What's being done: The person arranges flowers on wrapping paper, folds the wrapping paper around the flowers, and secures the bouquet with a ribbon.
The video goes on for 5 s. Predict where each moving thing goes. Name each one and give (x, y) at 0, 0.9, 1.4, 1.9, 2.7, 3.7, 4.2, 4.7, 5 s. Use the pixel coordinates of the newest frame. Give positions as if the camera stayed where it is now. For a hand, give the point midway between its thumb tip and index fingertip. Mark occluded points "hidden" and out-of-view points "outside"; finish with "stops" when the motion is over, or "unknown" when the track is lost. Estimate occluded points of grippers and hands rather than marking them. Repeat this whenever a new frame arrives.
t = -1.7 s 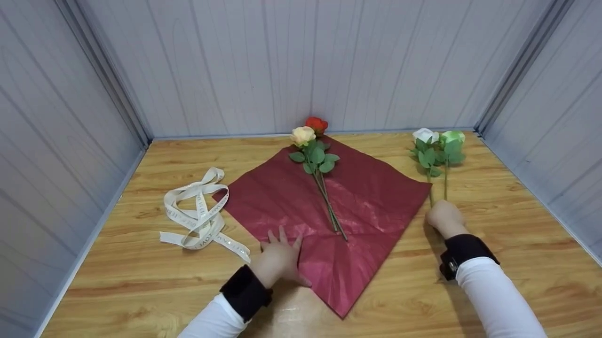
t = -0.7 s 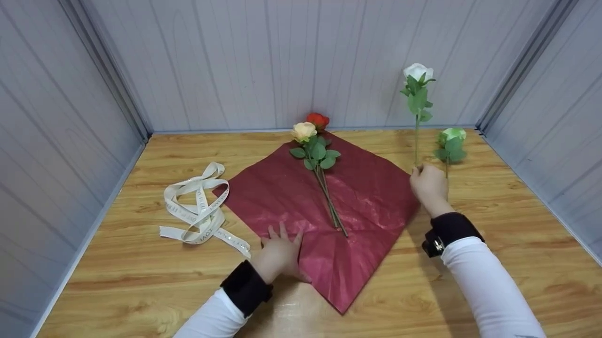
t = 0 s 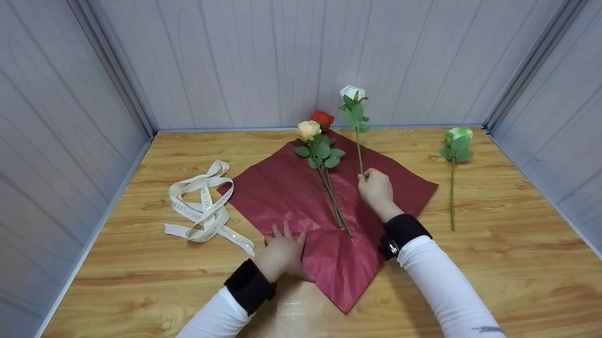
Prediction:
white rose: (357, 127) (338, 150) (337, 153) stops
green rose: (455, 163) (455, 163) (455, 163) (455, 163) (455, 163) (455, 163) (452, 163) (447, 157) (429, 136)
right hand: (357, 177) (341, 197) (337, 202) (344, 196) (392, 185) (446, 203) (445, 215) (440, 211) (421, 192)

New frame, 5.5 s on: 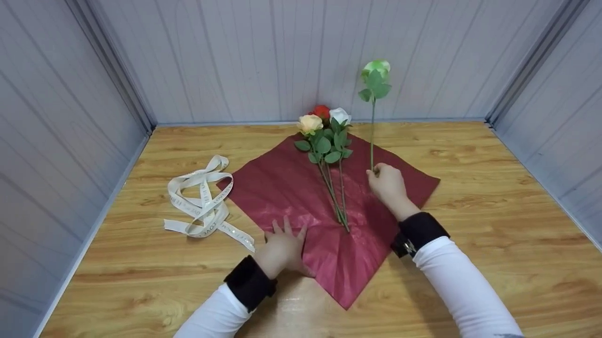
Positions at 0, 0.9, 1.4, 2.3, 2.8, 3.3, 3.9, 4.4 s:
green rose: (374, 103) (325, 136) stops
right hand: (368, 171) (335, 194) (332, 198) (355, 207) (365, 230) (373, 243) (379, 227) (386, 228)

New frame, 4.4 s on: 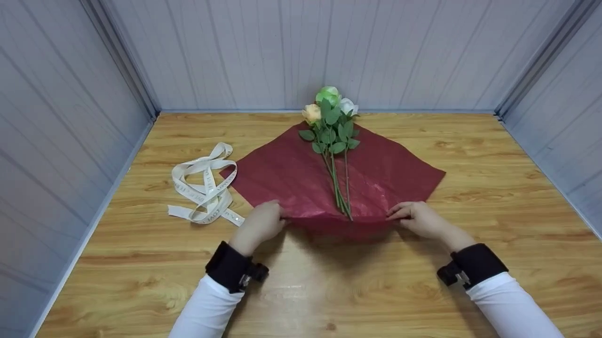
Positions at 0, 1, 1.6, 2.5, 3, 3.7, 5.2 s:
left hand: (285, 221) (281, 208) (343, 229) (318, 235) (316, 237) (316, 237) (298, 217)
right hand: (389, 219) (390, 208) (386, 204) (315, 221) (320, 224) (377, 214) (337, 200)

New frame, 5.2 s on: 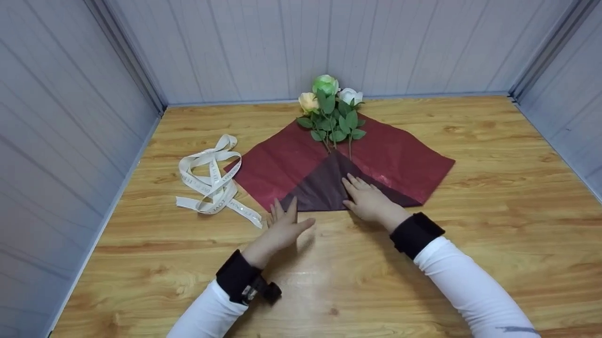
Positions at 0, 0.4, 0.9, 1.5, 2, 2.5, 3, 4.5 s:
dark red wrapping paper: (339, 170) (339, 171) (340, 169) (341, 168) (345, 164) (358, 161) (367, 160) (367, 164)
left hand: (300, 206) (260, 197) (266, 179) (260, 160) (278, 144) (314, 128) (335, 129) (344, 207)

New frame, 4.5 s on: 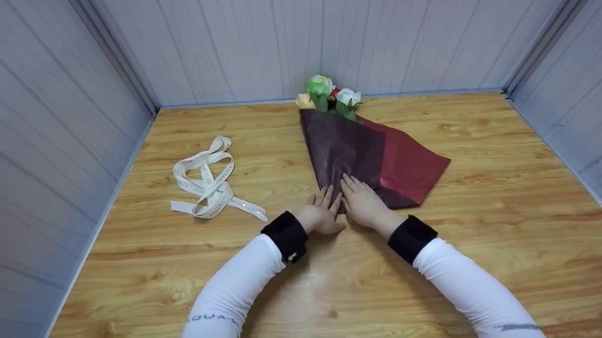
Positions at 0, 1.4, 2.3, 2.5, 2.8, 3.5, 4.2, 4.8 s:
dark red wrapping paper: (362, 163) (361, 182) (360, 182) (360, 184) (359, 185) stops
left hand: (341, 208) (342, 184) (311, 161) (311, 161) (304, 162) (297, 150) stops
right hand: (339, 189) (327, 211) (325, 212) (327, 214) (327, 217) (328, 220) stops

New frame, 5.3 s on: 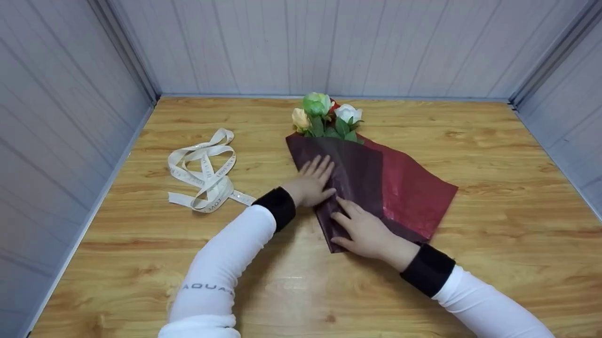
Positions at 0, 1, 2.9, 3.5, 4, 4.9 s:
dark red wrapping paper: (363, 192) (363, 192) hidden (368, 185) (364, 182) (356, 176)

